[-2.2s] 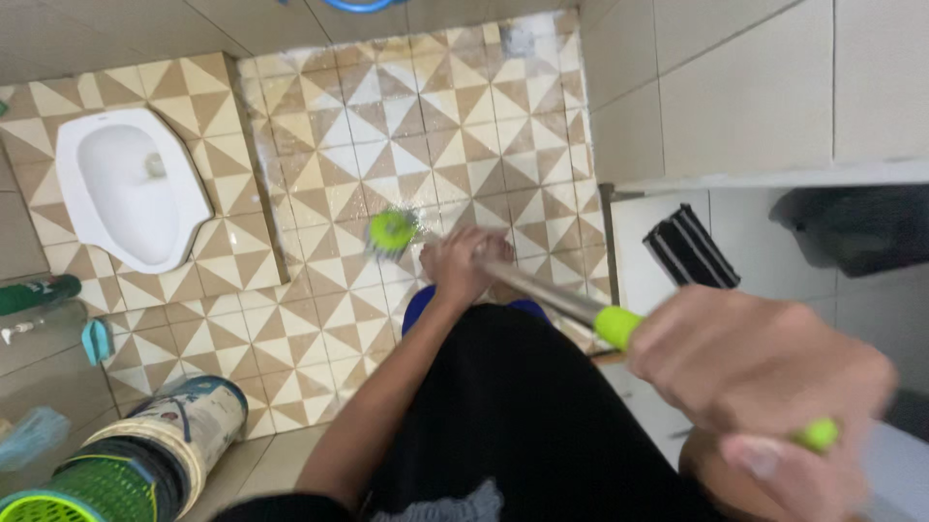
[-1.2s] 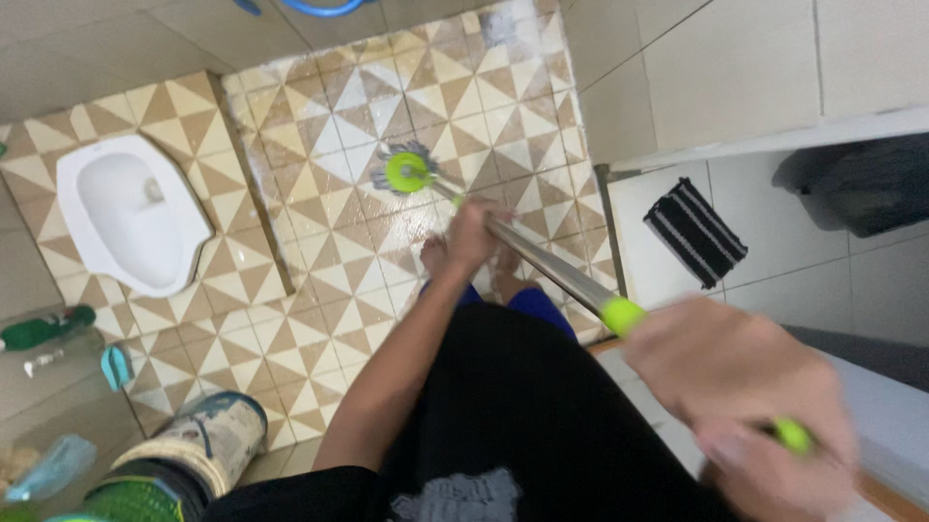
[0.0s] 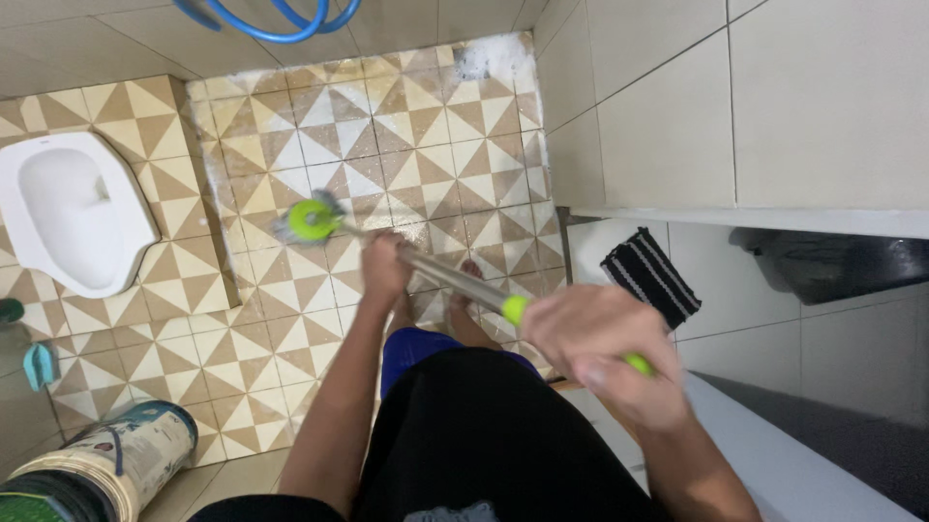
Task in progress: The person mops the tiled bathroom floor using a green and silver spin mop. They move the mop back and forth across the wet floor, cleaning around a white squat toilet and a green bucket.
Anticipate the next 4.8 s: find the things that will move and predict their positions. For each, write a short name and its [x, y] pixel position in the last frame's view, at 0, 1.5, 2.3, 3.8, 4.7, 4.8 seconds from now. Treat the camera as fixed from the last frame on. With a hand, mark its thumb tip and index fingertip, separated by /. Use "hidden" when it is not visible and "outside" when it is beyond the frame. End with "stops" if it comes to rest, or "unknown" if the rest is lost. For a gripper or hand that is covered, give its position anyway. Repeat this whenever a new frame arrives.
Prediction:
green and silver spin mop: [436, 270] [235, 293] [69, 501] outside [141, 499] [139, 513]
left hand: [409, 247]/[413, 249] [300, 229]/[289, 222] [165, 451]/[166, 442] [159, 496]/[160, 498] [246, 376]/[250, 377] [244, 395]/[253, 400]
right hand: [590, 375]/[616, 388] [24, 503]/[116, 511] outside outside outside outside

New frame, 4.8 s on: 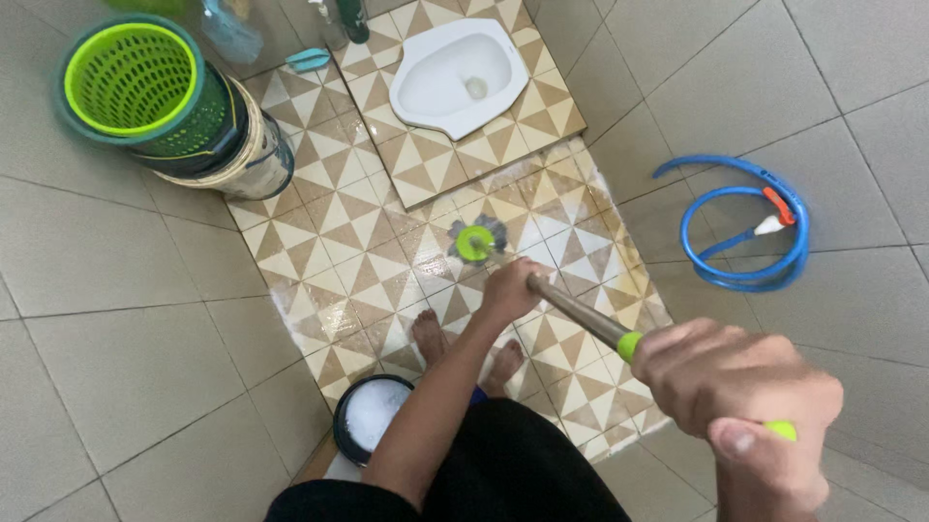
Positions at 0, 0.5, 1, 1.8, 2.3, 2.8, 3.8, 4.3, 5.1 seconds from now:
green and silver spin mop: [563, 303] [493, 299] [565, 192] [572, 214] [569, 210] [586, 184] [655, 159] [590, 193] [744, 148]
left hand: [548, 280]/[540, 287] [450, 279]/[450, 278] [533, 161]/[530, 168] [536, 189]/[535, 195] [530, 181]/[526, 186] [544, 151]/[543, 159] [602, 132]/[598, 137] [525, 173]/[528, 177] [665, 118]/[658, 124]
right hand: [728, 442]/[733, 440] [727, 374]/[723, 399] [730, 297]/[732, 323] [768, 351]/[776, 364] [777, 354]/[763, 372] [789, 327]/[772, 352] outside/[896, 345] [911, 293]/[881, 327] outside

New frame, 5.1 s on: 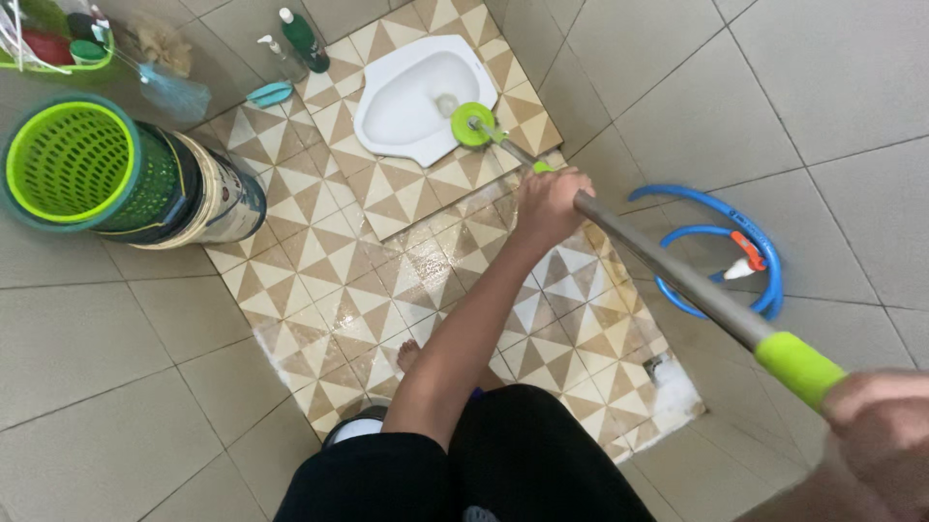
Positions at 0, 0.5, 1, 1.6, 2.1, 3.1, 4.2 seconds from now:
green and silver spin mop: [639, 245] [610, 228] [517, 319] [421, 372] [579, 362] [578, 369] [520, 355]
left hand: [591, 193]/[587, 198] [581, 175]/[574, 181] [476, 263]/[479, 268] [404, 337]/[405, 339] [585, 323]/[569, 327] [547, 326]/[541, 320] [483, 334]/[480, 321]
right hand: [858, 452]/[848, 453] [833, 464]/[799, 470] outside [531, 469]/[555, 480] outside outside [690, 470]/[714, 490]

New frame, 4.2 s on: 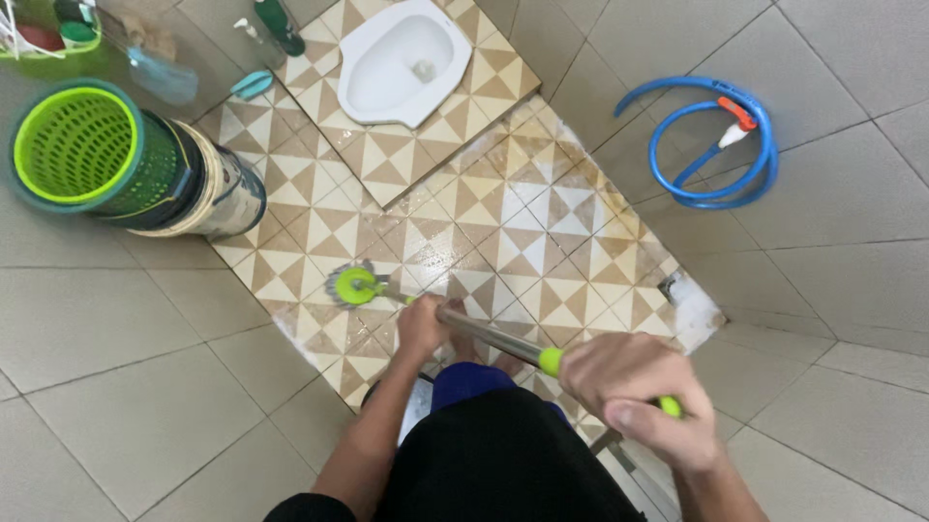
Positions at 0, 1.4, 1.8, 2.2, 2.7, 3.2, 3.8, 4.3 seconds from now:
green and silver spin mop: [479, 331] [486, 289] [520, 227] [500, 214] [492, 260] [396, 382] [523, 365] [484, 351]
left hand: [453, 317]/[449, 304] [435, 241]/[433, 252] [459, 171]/[465, 173] [467, 165]/[465, 167] [443, 201]/[440, 211] [371, 360]/[375, 359] [524, 316]/[513, 321] [452, 333]/[449, 323]
right hand: [620, 414]/[652, 431] [785, 486]/[783, 445] [773, 501]/[805, 453] [663, 446]/[682, 435] [751, 477]/[757, 450] [535, 474]/[567, 463] outside [643, 450]/[654, 459]

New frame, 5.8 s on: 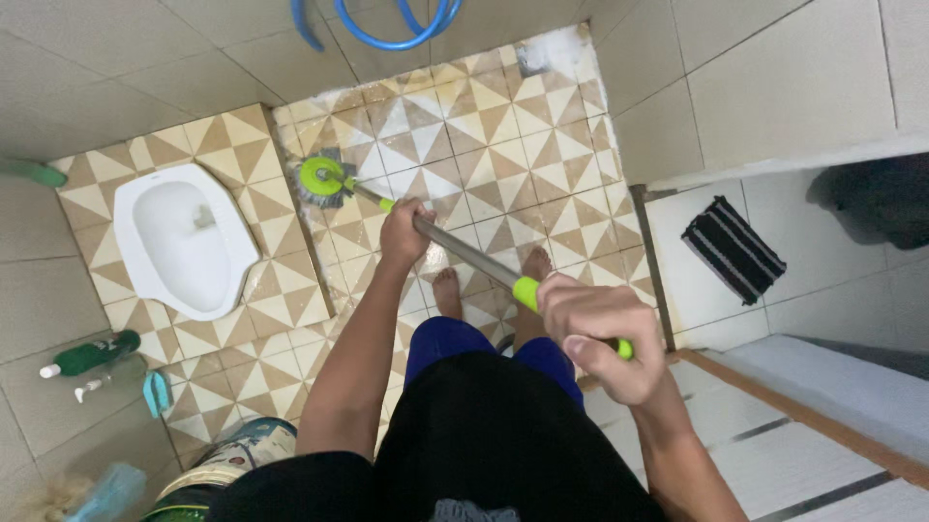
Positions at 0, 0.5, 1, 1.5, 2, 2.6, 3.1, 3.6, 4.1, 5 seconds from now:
green and silver spin mop: [456, 246] [581, 201] [524, 207] [754, 202] [709, 211] [604, 238] [582, 222] [516, 239] [589, 244] [498, 220]
left hand: [434, 213]/[422, 217] [563, 168]/[555, 164] [467, 193]/[462, 194] [675, 177]/[673, 166] [618, 197]/[614, 188] [533, 226]/[536, 214] [559, 211]/[554, 203] [509, 222]/[484, 237] [593, 233]/[579, 239] [477, 202]/[468, 210]
right hand: [576, 351]/[594, 367] [656, 346]/[677, 364] [697, 271]/[706, 289] outside outside [871, 355]/[853, 387] [663, 333]/[710, 368] [635, 287]/[645, 332] [571, 360]/[634, 369] [616, 272]/[646, 306]

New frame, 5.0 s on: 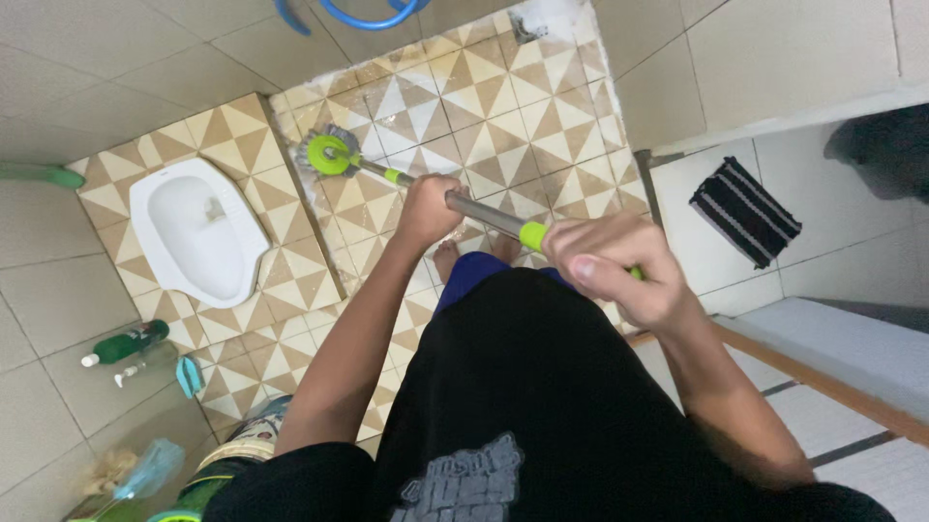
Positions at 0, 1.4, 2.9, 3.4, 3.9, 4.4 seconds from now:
green and silver spin mop: [479, 212] [456, 233] [573, 194] [641, 165] [521, 236] [731, 178]
left hand: [466, 190]/[458, 199] [457, 209]/[447, 214] [546, 168]/[543, 178] [612, 157]/[607, 155] [494, 239]/[494, 235] [696, 170]/[691, 168]
right hand: [583, 270]/[620, 300] [518, 357]/[566, 360] [758, 279]/[771, 323] [831, 276]/[823, 318] [699, 241]/[710, 278] [900, 255]/[854, 305]

